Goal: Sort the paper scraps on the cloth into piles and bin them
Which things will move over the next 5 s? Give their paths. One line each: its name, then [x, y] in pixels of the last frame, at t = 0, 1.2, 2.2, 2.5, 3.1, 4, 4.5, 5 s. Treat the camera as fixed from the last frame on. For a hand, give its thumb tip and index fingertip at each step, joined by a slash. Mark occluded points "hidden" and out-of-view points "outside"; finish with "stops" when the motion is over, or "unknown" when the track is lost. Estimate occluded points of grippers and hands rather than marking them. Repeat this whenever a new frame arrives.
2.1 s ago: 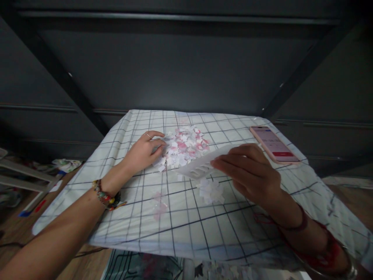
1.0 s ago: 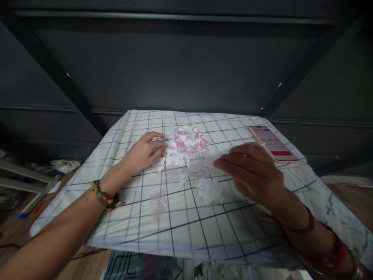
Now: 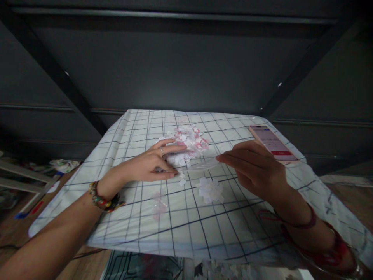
translucent plastic stencil ruler: [214, 159] [219, 160] [231, 154] [226, 153] [227, 156] [231, 155] [225, 154] [218, 160]
left hand: [174, 176]/[177, 179] [168, 157]/[173, 159] [169, 158]/[173, 158] [170, 158]/[174, 158] [182, 183]/[191, 174] [169, 153]/[172, 154] stops
right hand: [232, 159]/[218, 162] [235, 157]/[223, 162] [246, 150]/[235, 156] [240, 149]/[229, 154] [245, 149]/[231, 154] [246, 151]/[233, 156] [241, 152]/[224, 155] [234, 157]/[217, 160]

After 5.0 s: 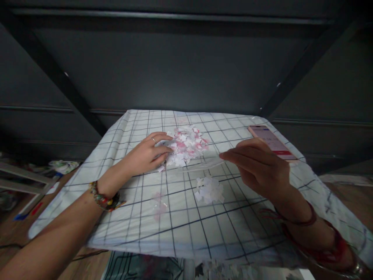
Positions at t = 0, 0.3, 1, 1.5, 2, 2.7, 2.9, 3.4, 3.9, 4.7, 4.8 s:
translucent plastic stencil ruler: [217, 159] [214, 164] [205, 163] [206, 166] [210, 161] [210, 170] [215, 165] [205, 170] [197, 159] [201, 165] [201, 161]
left hand: [167, 154]/[173, 154] [167, 152]/[172, 153] [166, 151]/[171, 151] [166, 151]/[171, 151] [166, 151]/[171, 151] [164, 151]/[169, 152] [164, 151]/[169, 151] [163, 151]/[168, 151] [160, 149]/[165, 149] [161, 169]/[169, 148] [160, 166]/[168, 146]
right hand: [233, 157]/[217, 160] [225, 164]/[212, 167] [215, 171]/[206, 172] [214, 173]/[206, 176] [220, 169]/[209, 170] [227, 170]/[216, 172] [229, 168]/[217, 171] [221, 173]/[209, 177] [209, 164]/[195, 166] [214, 168]/[201, 170] [214, 166]/[200, 165]

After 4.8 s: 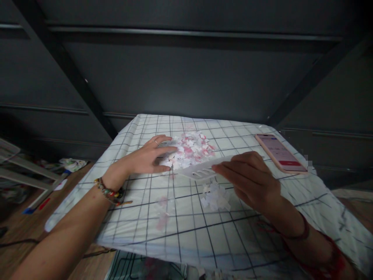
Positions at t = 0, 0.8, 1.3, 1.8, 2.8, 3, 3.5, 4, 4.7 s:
translucent plastic stencil ruler: [212, 167] [208, 173] [211, 173] [209, 167] [214, 166] [206, 170] [208, 169] [213, 178] [223, 177]
left hand: [169, 169]/[177, 151] [166, 150]/[166, 141] [167, 151]/[168, 144] [167, 152]/[169, 145] stops
right hand: [225, 173]/[212, 171] [220, 177]/[207, 177] [223, 178]/[212, 178] [217, 177]/[208, 179] [225, 172]/[212, 173] [219, 174]/[207, 177] [215, 175]/[206, 179] [230, 178]/[216, 182] [237, 181]/[226, 182]

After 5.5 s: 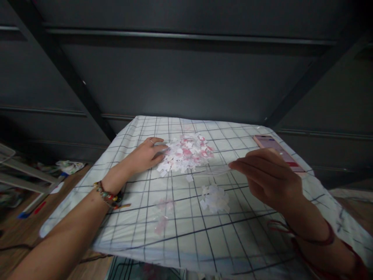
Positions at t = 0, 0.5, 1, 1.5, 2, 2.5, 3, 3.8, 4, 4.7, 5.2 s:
translucent plastic stencil ruler: [226, 168] [226, 164] [223, 164] [219, 161] [226, 167] [220, 163] [216, 167] [221, 168] [216, 168] [226, 160] [226, 162]
right hand: [242, 166]/[227, 169] [242, 165]/[227, 168] [244, 167]/[225, 169] [240, 165]/[220, 166] [245, 167]/[227, 169] [236, 167]/[222, 168] [233, 168]/[218, 171] [236, 169]/[223, 169] [233, 169]/[219, 170] [244, 163]/[227, 163] [247, 165]/[228, 165]

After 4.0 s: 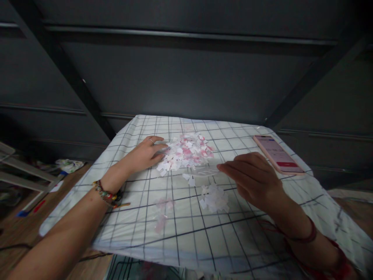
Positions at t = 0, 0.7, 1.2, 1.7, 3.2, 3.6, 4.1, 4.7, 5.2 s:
translucent plastic stencil ruler: [216, 168] [226, 161] [226, 162] [227, 164] [229, 164] [232, 167] [229, 171] [237, 170] [226, 173]
small bunch of white paper scraps: [191, 180] [191, 180] [191, 180] [191, 180] [191, 180] [192, 181] [190, 187] stops
right hand: [233, 169]/[218, 170] [244, 163]/[227, 163] [247, 166]/[228, 165] [248, 165]/[229, 167] [251, 164]/[235, 166] [252, 167]/[236, 170] [249, 170]/[232, 171] [257, 168]/[240, 171] [244, 171]/[228, 174]

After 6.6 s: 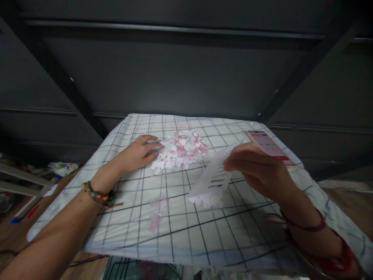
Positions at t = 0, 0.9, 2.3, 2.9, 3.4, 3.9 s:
translucent plastic stencil ruler: [220, 171] [223, 158] [223, 162] [235, 167] [238, 164] [237, 162]
left hand: [157, 153]/[162, 147] [160, 154]/[166, 151] [151, 149]/[146, 140] [171, 162]/[180, 156] [183, 185]/[197, 183] [184, 186]/[196, 182]
right hand: [234, 163]/[224, 171] [237, 156]/[223, 160] [241, 159]/[227, 163] [255, 158]/[242, 166] stops

